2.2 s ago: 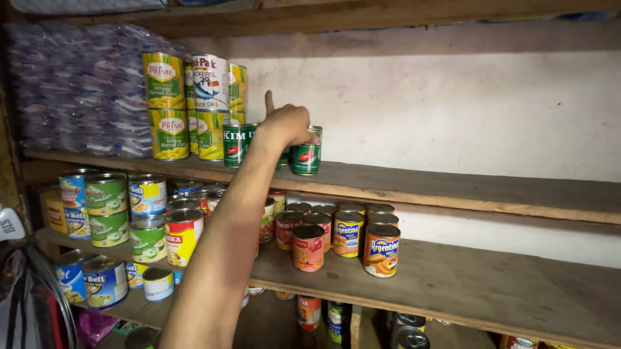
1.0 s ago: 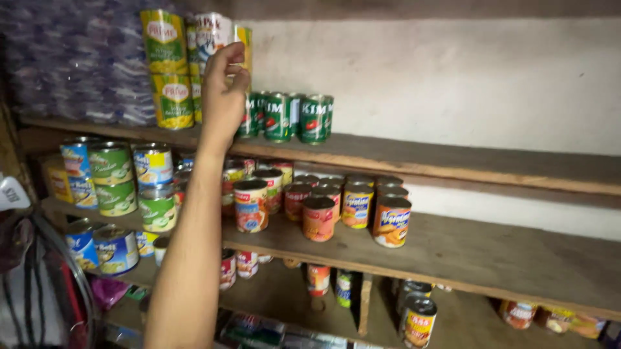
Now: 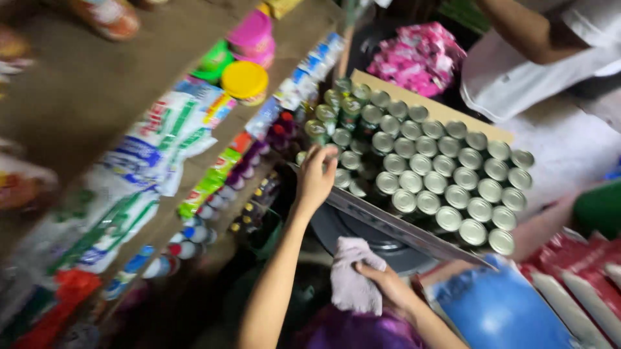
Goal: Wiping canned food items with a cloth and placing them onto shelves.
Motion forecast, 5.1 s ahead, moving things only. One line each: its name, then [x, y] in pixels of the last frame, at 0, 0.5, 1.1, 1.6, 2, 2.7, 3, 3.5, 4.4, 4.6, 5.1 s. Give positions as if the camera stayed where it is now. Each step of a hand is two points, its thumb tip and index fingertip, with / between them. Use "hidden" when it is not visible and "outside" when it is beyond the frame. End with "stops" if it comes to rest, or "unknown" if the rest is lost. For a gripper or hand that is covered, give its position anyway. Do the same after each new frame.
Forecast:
pale lilac cloth: [355, 276] [387, 266] [367, 202] [283, 252] [293, 244] [275, 194] [276, 243] [273, 199] [275, 190] [294, 234] [306, 212]
green KIM can: hidden hidden [310, 178] [256, 237] [268, 236] [272, 222] [256, 226] [277, 228] [284, 221] [271, 228] [289, 230]
left hand: [333, 163]/[334, 152] [365, 164]/[361, 141] [317, 193]/[300, 163] [259, 250]/[245, 226] [277, 245]/[258, 227] [247, 220]/[260, 204] [247, 220]/[255, 205] [255, 219]/[265, 207] [262, 218]/[276, 209] [252, 221]/[272, 208] [270, 228]/[279, 215]
right hand: [359, 268]/[347, 259] [393, 262]/[382, 257] [353, 209]/[352, 193] [292, 254]/[285, 243] [302, 246]/[299, 238] [279, 204]/[279, 201] [273, 248]/[263, 230] [278, 212]/[277, 203] [275, 198]/[270, 193] [283, 238]/[276, 229] [301, 217]/[295, 217]

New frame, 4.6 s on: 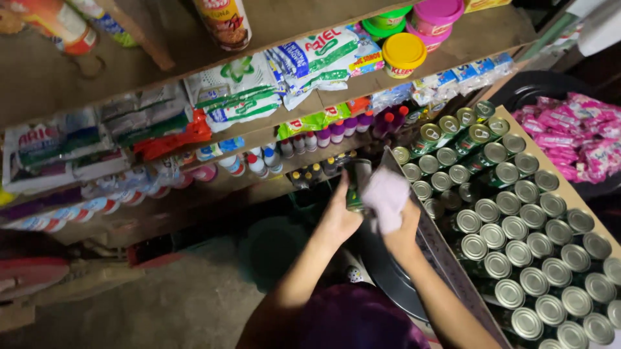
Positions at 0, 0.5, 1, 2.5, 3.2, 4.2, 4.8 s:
pale lilac cloth: [385, 197] [410, 197] [377, 235] [303, 291] [209, 126] hidden hidden
green KIM can: [358, 186] [369, 198] [342, 194] [221, 251] [39, 22] outside outside
left hand: [349, 169]/[369, 172] [356, 186]/[369, 182] [321, 187]/[344, 177] [203, 253]/[213, 239] [82, 57]/outside unknown
right hand: [374, 193]/[373, 184] [396, 190]/[391, 187] [373, 223]/[377, 219] [335, 256]/[342, 244] [279, 157]/[280, 146] outside unknown

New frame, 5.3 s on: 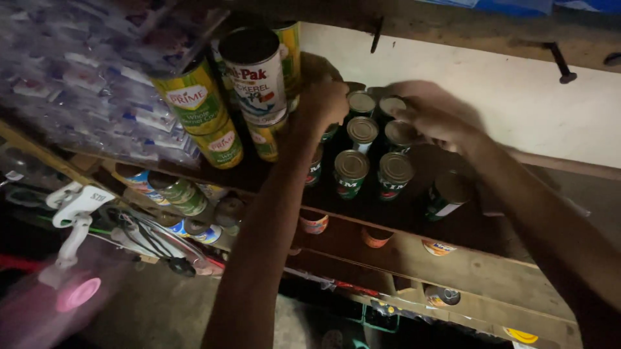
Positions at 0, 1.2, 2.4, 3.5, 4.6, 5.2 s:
green KIM can: [312, 167] [312, 167] [312, 167] [307, 148] [315, 142] [315, 142]
green KIM can: [350, 174] [350, 174] [350, 174] [344, 166] [347, 149] [347, 150]
green KIM can: [393, 175] [393, 175] [393, 175] hidden [380, 156] [379, 155]
green KIM can: [329, 128] [330, 117] [334, 121] [321, 114] stops
green KIM can: [399, 138] [395, 124] [382, 127] stops
left hand: [341, 96]/[344, 91] [329, 113]/[329, 106] [331, 128]/[324, 102] [313, 170]/[296, 147] [354, 173]/[337, 160] [353, 176]/[338, 167]
right hand: [389, 110]/[387, 102] [374, 135]/[369, 106] [413, 123]/[419, 96] [343, 189]/[350, 151] [376, 173]/[388, 136] [427, 141]/[432, 143]

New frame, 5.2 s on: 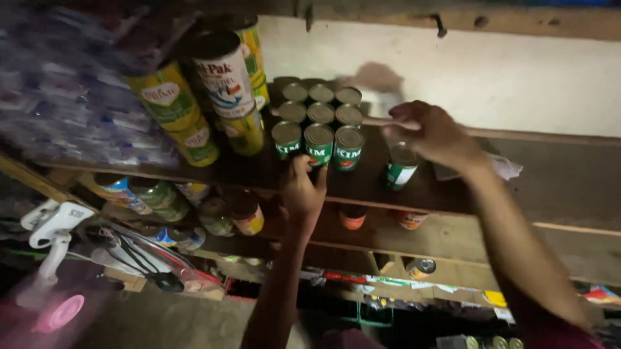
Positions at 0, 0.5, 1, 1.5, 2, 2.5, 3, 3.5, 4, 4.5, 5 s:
green KIM can: [287, 142] [286, 143] [284, 138] [281, 141] [283, 142] [284, 144] [284, 143] [284, 145] [281, 150] [281, 151] [273, 149]
green KIM can: [348, 148] [347, 150] [343, 147] [335, 150] stops
green KIM can: [292, 114] [292, 114] [292, 114] [283, 112] [285, 115] [291, 117] [291, 117] [291, 117] [289, 118] [286, 118] [278, 119]
left hand: [327, 169]/[312, 162] [298, 160]/[269, 137] [295, 160]/[272, 130] [295, 162]/[272, 141] [295, 162]/[274, 140] [297, 163]/[274, 138] [297, 163]/[275, 137] [296, 166]/[277, 139] [296, 170]/[278, 152] [297, 173]/[275, 148] [331, 174]/[305, 166]
right hand: [386, 131]/[391, 133] [358, 160]/[367, 159] [343, 150]/[356, 137] [287, 121]/[273, 73] [289, 113]/[271, 91] [282, 90]/[278, 74] [288, 92]/[280, 81] [287, 98]/[283, 87] [299, 135]/[270, 115] [288, 132]/[266, 107] [300, 124]/[316, 107]

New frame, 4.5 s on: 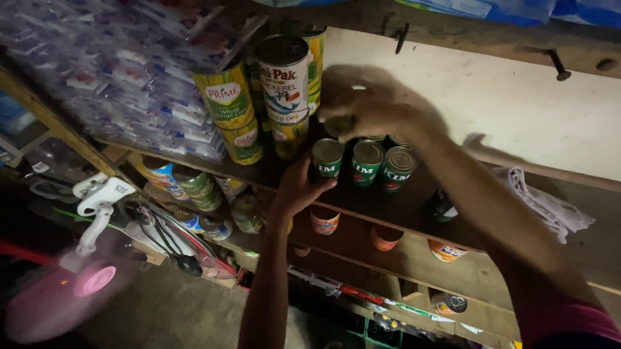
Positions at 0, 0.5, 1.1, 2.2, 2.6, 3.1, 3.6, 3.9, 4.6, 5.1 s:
green KIM can: [367, 163] [359, 161] [358, 160] [362, 164] [364, 163] [362, 165] [363, 166] [363, 167] [382, 175] [382, 175]
green KIM can: [365, 130] [362, 130] [359, 130] [375, 143] stops
green KIM can: [397, 136] [397, 136] [397, 136] [397, 136] [397, 136] [397, 136] [397, 136] [396, 134] [400, 137] [408, 145]
left hand: [340, 183]/[321, 155] [374, 188]/[348, 177] [369, 180]/[348, 179] [371, 189]/[349, 183] [372, 188]/[351, 185] [368, 189]/[349, 187] [368, 190]/[347, 184] [366, 192]/[345, 185] [402, 201]/[386, 186] [413, 183]/[402, 168]
right hand: [338, 141]/[319, 113] [350, 134]/[367, 118] [352, 134]/[355, 111] [347, 112]/[340, 83] [342, 112]/[329, 89] [355, 113]/[354, 90] [366, 104]/[368, 98] [392, 143]/[383, 128] [407, 151]/[382, 123] [408, 161]/[391, 136]

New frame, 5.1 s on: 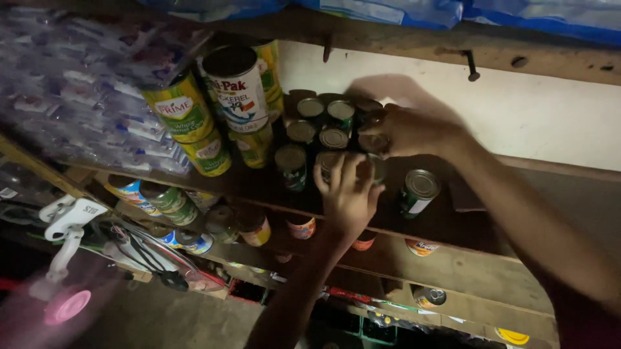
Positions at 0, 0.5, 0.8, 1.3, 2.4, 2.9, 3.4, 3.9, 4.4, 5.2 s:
green KIM can: [370, 174] [376, 191] stops
green KIM can: [340, 115] [340, 115] [340, 115] [338, 136] [340, 136] [338, 132] [337, 131] stops
green KIM can: [369, 111] [372, 115] [373, 122] [376, 134] stops
left hand: [384, 181]/[372, 167] [341, 199]/[332, 179] [307, 164]/[313, 161] [341, 138]/[345, 127] [349, 149]/[355, 125] [345, 146]/[349, 122] [344, 141]/[348, 121] [337, 137]/[347, 114] [340, 135]/[343, 124] [341, 130]/[338, 124]
right hand: [381, 159]/[363, 137] [362, 125]/[370, 116] [355, 129]/[356, 113] [351, 141]/[357, 124] [393, 109]/[376, 112] [388, 109]/[373, 110] [384, 106]/[368, 112] [385, 116]/[376, 106] [379, 96]/[368, 96] [378, 95]/[371, 105]

